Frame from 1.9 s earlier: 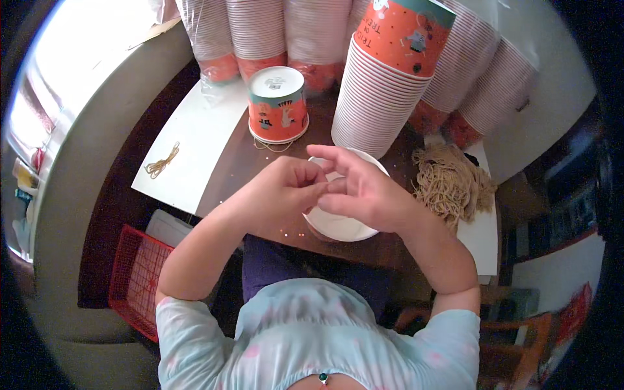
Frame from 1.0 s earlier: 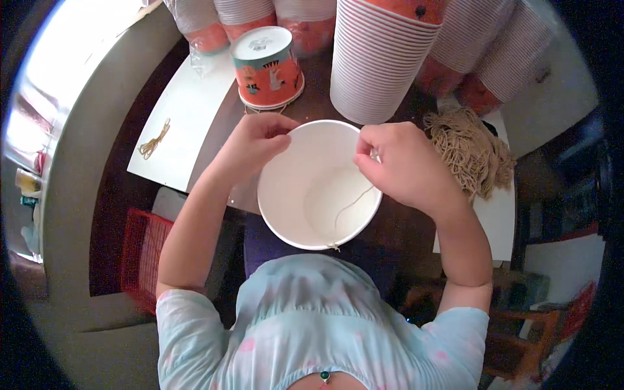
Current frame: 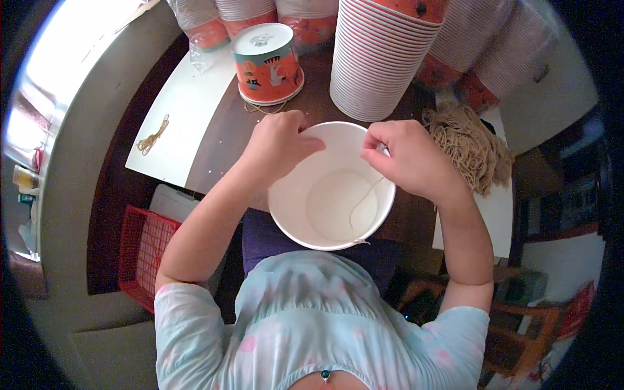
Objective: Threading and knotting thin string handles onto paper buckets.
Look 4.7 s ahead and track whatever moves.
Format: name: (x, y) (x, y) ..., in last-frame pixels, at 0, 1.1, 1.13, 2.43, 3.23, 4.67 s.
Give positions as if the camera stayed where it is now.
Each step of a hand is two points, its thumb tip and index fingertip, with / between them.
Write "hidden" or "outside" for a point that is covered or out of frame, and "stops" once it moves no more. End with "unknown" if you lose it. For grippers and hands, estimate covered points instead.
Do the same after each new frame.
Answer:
orange Halloween paper bucket: (331, 187) (336, 185) (336, 185) (362, 180) (363, 194) (383, 209)
thin twine string handle: (359, 203) (372, 209) (372, 210) (391, 187) (324, 159) (345, 208)
left hand: (312, 139)/(301, 135) (305, 136)/(295, 141) (306, 135)/(294, 140) (320, 165)/(318, 154) (309, 166)/(315, 159) (330, 220)/(335, 209)
right hand: (369, 153)/(372, 147) (369, 153)/(372, 147) (369, 153)/(372, 148) (367, 145)/(373, 138) (325, 160)/(329, 167) (330, 201)/(334, 192)

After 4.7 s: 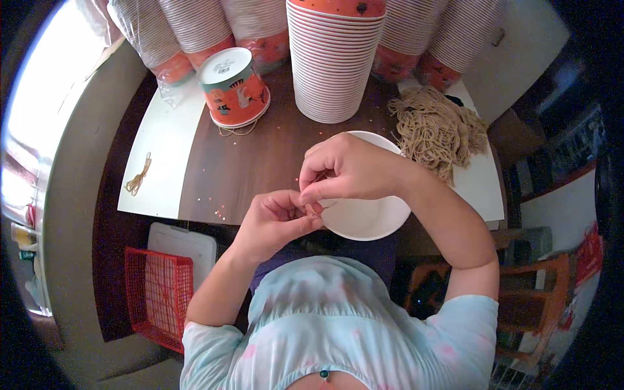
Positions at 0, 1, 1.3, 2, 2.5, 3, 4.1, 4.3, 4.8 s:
orange Halloween paper bucket: (363, 200) (356, 188) (351, 170) (289, 157) (289, 156) (293, 156) (307, 151) (303, 157) (306, 159)
thin twine string handle: (327, 206) (318, 236) (318, 218) (287, 206) (298, 208) (299, 209) (293, 192) (281, 195) (265, 219)
left hand: (315, 220)/(318, 209) (310, 238)/(307, 229) (317, 229)/(313, 222) (292, 217)/(289, 217) (299, 219)/(294, 214) (291, 217)/(290, 212) (288, 205)/(285, 210) (264, 207)/(266, 211) (240, 219)/(246, 211)
right hand: (311, 202)/(313, 193) (331, 249)/(333, 244) (332, 239)/(335, 232) (311, 213)/(297, 211) (313, 205)/(301, 206) (321, 201)/(308, 203) (300, 216)/(304, 205) (300, 217)/(300, 209) (320, 124)/(320, 100)

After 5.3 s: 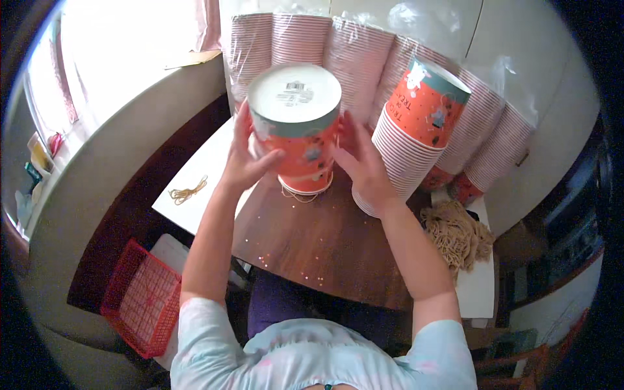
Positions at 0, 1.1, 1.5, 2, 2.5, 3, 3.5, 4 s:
orange Halloween paper bucket: (295, 125) (313, 159) stops
orange Halloween paper bucket: (427, 102) (429, 87) (500, 116) (345, 248) (371, 242) stops
thin twine string handle: hidden hidden hidden hidden (423, 236) (402, 250) (397, 254) (382, 277)
left hand: (284, 155)/(249, 103) (428, 138)/(384, 90) (402, 154)/(380, 121) (312, 236)/(322, 225) (368, 239)/(374, 219) (381, 260)/(383, 266) (382, 268)/(379, 271) (375, 287)/(373, 285)
right hand: (334, 153)/(344, 117) (437, 55)/(447, 53) (548, 149)/(540, 139) (433, 258)/(434, 252) (437, 232)/(437, 232) (414, 243)/(411, 244) (413, 247)/(409, 241) (381, 282)/(374, 271)

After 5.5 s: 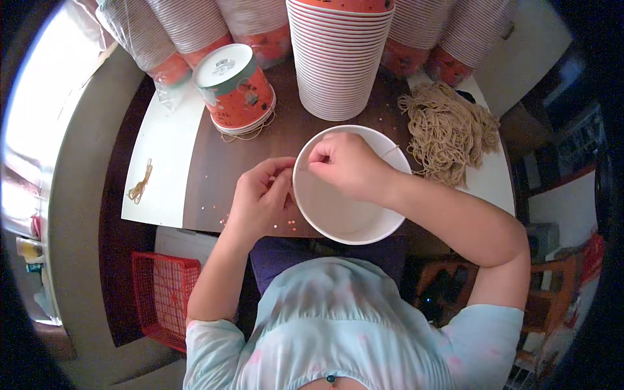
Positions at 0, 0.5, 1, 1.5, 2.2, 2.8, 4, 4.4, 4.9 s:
orange Halloween paper bucket: (351, 189) (354, 188) (351, 153) (334, 151) (333, 162) (295, 160) (278, 167) (278, 166) (272, 159)
thin twine string handle: (388, 153) (390, 152) (327, 179) (325, 199) (309, 243) (296, 245) (306, 220) (311, 226) (302, 227)
left hand: (289, 170)/(296, 166) (293, 177)/(298, 170) (293, 188)/(291, 186) (304, 202)/(311, 200) (314, 231)/(320, 223) (306, 226)/(300, 224) (301, 232)/(300, 224) (297, 242)/(302, 238) (278, 236)/(298, 231)
right hand: (313, 168)/(316, 169) (310, 168)/(314, 170) (335, 197)/(332, 170) (339, 206)/(351, 203) (337, 223)/(324, 212) (321, 224)/(316, 211) (317, 212)/(306, 213) (318, 200)/(314, 201) (315, 221)/(303, 209)

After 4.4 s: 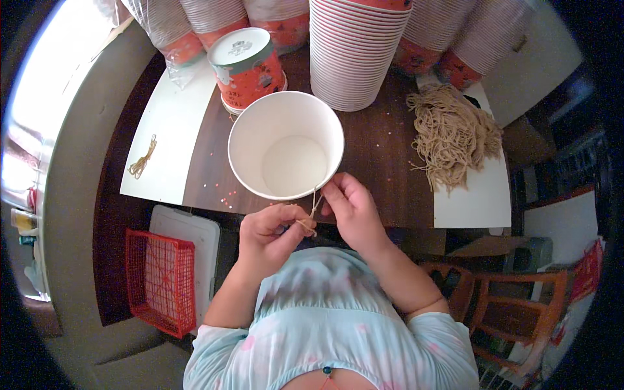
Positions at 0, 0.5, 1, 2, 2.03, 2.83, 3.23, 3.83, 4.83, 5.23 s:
orange Halloween paper bucket: (286, 146) (282, 137) (299, 129) (335, 155) (335, 155) (335, 155) (335, 155) (324, 167) (327, 184) (331, 183)
thin twine string handle: (314, 209) (306, 207) (325, 223) (329, 154) (330, 154) (316, 157) (326, 155) (357, 207) (353, 239) (360, 237)
left hand: (299, 223)/(304, 220) (280, 215)/(301, 213) (312, 282)/(318, 280) (310, 155)/(314, 174) (309, 157)/(314, 175) (316, 154)/(316, 169) (320, 157)/(319, 164) (282, 134)/(288, 128) (299, 140)/(298, 139) (299, 136)/(295, 139)
right hand: (323, 183)/(318, 185) (318, 203)/(308, 189) (332, 184)/(329, 178) (349, 149)/(347, 153) (350, 151)/(348, 153) (320, 159)/(318, 151) (334, 158)/(333, 153) (356, 133)/(358, 132) (363, 143)/(365, 142) (364, 143)/(365, 140)

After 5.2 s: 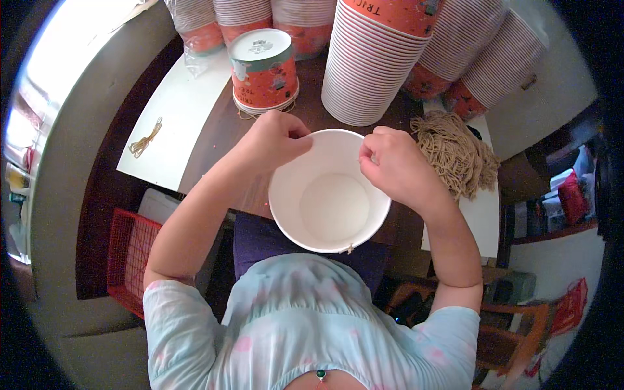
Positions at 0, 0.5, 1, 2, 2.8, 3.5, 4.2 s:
orange Halloween paper bucket: (330, 192) (326, 191) (329, 194) (359, 189) (359, 175) stops
thin twine string handle: (350, 247) (343, 248) (348, 248) (322, 167) (320, 179) (325, 207) (322, 209)
left hand: (306, 143)/(301, 144) (309, 139)/(301, 136) (305, 150)/(308, 143) (300, 166)/(307, 161) (298, 182)/(298, 178) (321, 204)/(328, 200) (309, 212)/(307, 206)
right hand: (366, 158)/(367, 156) (363, 161)/(365, 160) (365, 160)/(368, 159) (325, 169)/(328, 171) (327, 195)/(326, 164) (326, 202)/(329, 187) (333, 219)/(336, 213)

